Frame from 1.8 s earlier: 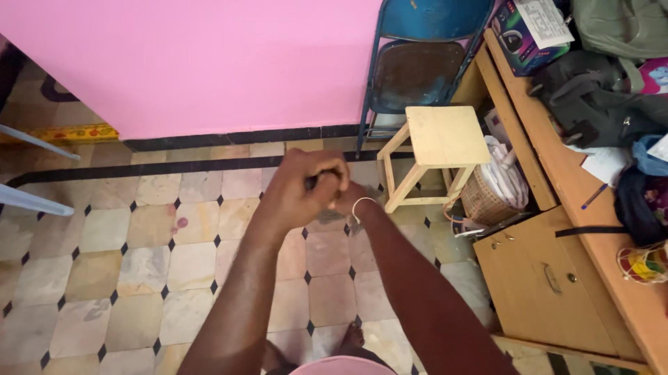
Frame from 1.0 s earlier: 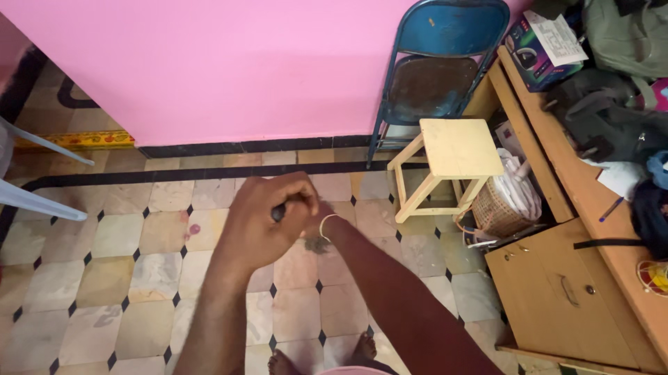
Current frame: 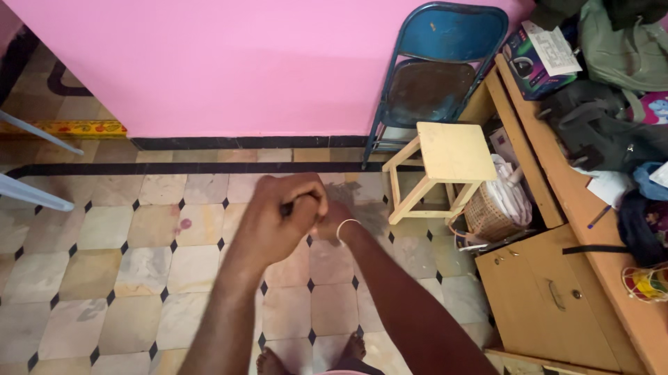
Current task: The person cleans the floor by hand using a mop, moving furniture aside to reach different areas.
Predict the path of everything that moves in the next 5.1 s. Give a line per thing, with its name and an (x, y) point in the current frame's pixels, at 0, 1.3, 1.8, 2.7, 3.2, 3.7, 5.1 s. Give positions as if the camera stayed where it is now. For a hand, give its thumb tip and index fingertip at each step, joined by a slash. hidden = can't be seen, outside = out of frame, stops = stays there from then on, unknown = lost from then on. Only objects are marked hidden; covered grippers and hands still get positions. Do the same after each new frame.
red-handled mop with grey string head: (332, 202) (374, 231) (316, 219) (376, 254) (360, 238) (292, 265) (365, 295)
left hand: (311, 199)/(322, 208) (375, 208)/(381, 210) (273, 197)/(284, 212) (432, 234)/(432, 234) (363, 243)/(375, 256) (288, 276)/(295, 278) (362, 339)/(372, 351)
right hand: (306, 227)/(305, 212) (356, 220)/(355, 202) (280, 227)/(284, 211) (357, 235)/(360, 212) (332, 235)/(338, 223) (270, 236)/(262, 226) (308, 279)/(312, 266)

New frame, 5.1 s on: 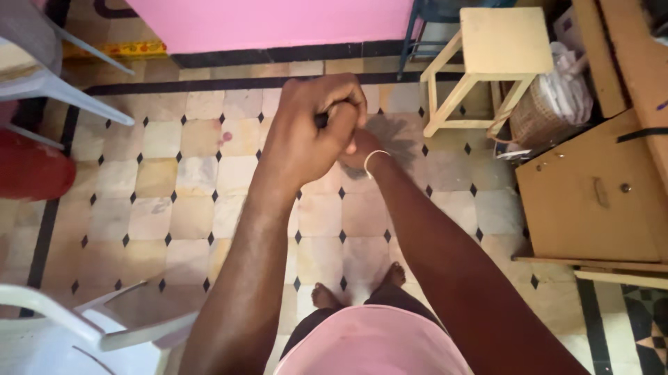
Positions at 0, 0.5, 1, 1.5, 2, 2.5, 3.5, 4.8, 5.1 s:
red-handled mop with grey string head: (376, 140) (284, 170) (403, 185) (406, 180) (300, 204) (370, 212) (334, 248) (346, 258) (283, 301)
left hand: (346, 105)/(357, 120) (292, 175)/(300, 176) (463, 152)/(466, 161) (408, 174)/(422, 190) (321, 219)/(330, 220) (406, 199)/(406, 198) (381, 240)/(375, 240) (354, 348)/(358, 347) (384, 365)/(384, 353)
right hand: (329, 151)/(334, 142) (287, 164)/(280, 151) (385, 173)/(394, 163) (358, 182)/(364, 175) (287, 187)/(284, 178) (362, 184)/(361, 161) (311, 213)/(307, 203) (313, 231)/(309, 219) (356, 228)/(344, 223)

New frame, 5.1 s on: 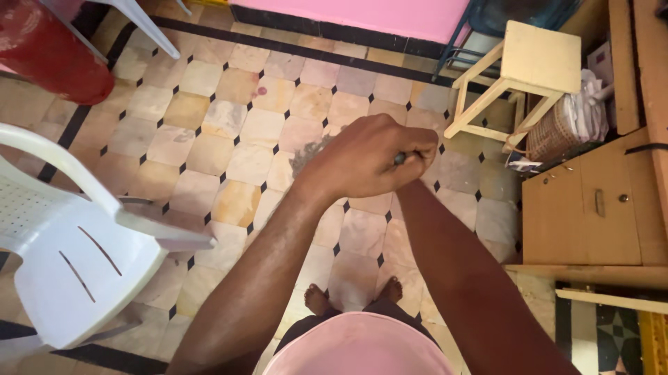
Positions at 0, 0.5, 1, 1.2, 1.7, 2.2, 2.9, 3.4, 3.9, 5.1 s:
red-handled mop with grey string head: (324, 156) (395, 168) (365, 136) (288, 142) (405, 169) (428, 177) (364, 205) (391, 221) (357, 223) (423, 253)
left hand: (423, 160)/(422, 159) (447, 139)/(441, 137) (368, 131)/(359, 132) (360, 139)/(350, 137) (479, 121)/(472, 130) (496, 129)/(493, 149) (452, 179)/(434, 172) (454, 190)/(442, 189) (423, 189)/(408, 199) (526, 241)/(501, 251)
right hand: (390, 135)/(380, 130) (414, 130)/(408, 123) (358, 119)/(353, 111) (335, 129)/(328, 114) (383, 161)/(390, 158) (391, 172)/(401, 163) (345, 189)/(343, 171) (386, 205)/(389, 194) (325, 194)/(333, 170) (382, 224)/(383, 205)

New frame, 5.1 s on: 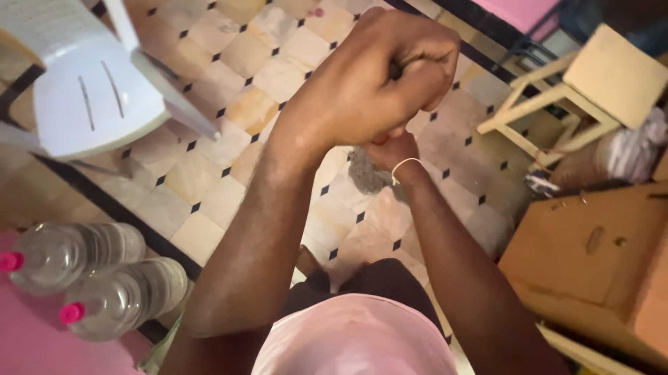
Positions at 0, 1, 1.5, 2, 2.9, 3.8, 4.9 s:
red-handled mop with grey string head: (374, 154) (445, 225) (403, 299) (509, 289) (443, 251) (569, 353) outside
left hand: (438, 75)/(416, 92) (586, 239)/(560, 235) (523, 321)/(513, 318) outside/(656, 358) (575, 342)/(574, 328) outside outside
right hand: (359, 142)/(370, 128) (401, 209)/(403, 198) (428, 239)/(432, 249) (435, 240)/(435, 245) (402, 232)/(398, 233) (462, 298)/(453, 304) (437, 329)/(431, 330)

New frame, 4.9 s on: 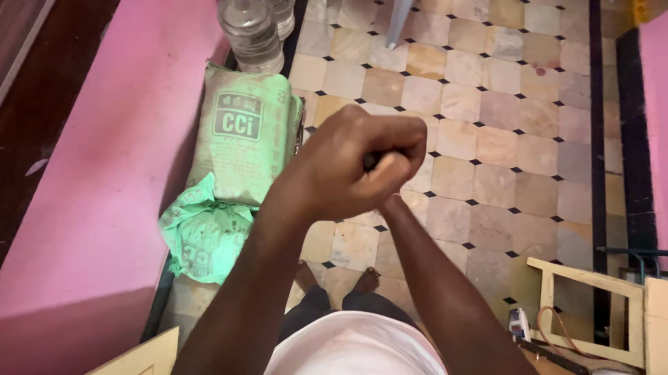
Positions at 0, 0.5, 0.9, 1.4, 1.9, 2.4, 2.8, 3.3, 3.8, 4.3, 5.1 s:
red-handled mop with grey string head: (372, 160) (373, 121) (376, 133) (352, 144) (339, 74) (338, 90) (363, 126) (341, 94) (337, 109) (340, 145) (363, 105)
left hand: (403, 167)/(397, 169) (394, 168)/(396, 162) (420, 136)/(405, 137) (376, 142)/(376, 141) (361, 105)/(361, 102) (375, 113)/(369, 112) (403, 109)/(394, 113) (388, 118)/(387, 114) (364, 149)/(364, 145) (361, 157)/(356, 158) (377, 156)/(379, 151)
right hand: (380, 152)/(375, 153) (353, 137)/(353, 140) (345, 149)/(343, 154) (334, 128)/(328, 137) (326, 96)/(322, 108) (313, 125)/(310, 135) (335, 134)/(328, 140) (333, 108)/(330, 112) (316, 136)/(316, 134) (322, 147)/(324, 137) (342, 132)/(342, 135)

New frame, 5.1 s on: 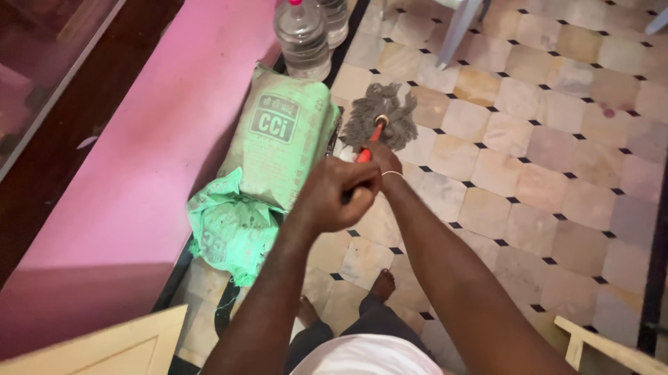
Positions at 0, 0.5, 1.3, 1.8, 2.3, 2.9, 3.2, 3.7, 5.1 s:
red-handled mop with grey string head: (377, 130) (306, 197) (359, 135) (355, 207) (370, 176) (407, 173) (387, 210) (440, 162) (496, 174)
left hand: (365, 191)/(369, 186) (281, 244)/(280, 240) (354, 211)/(355, 205) (283, 234)/(292, 239) (355, 246)/(357, 245) (349, 215)/(356, 222) (327, 207)/(328, 214) (447, 217)/(450, 215) (498, 238)/(505, 238)
right hand: (361, 150)/(361, 153) (316, 194)/(319, 196) (352, 144)/(345, 152) (318, 198)/(326, 187) (361, 185)/(364, 181) (377, 186)/(382, 183) (349, 207)/(363, 197) (434, 173)/(429, 177) (474, 169)/(468, 167)

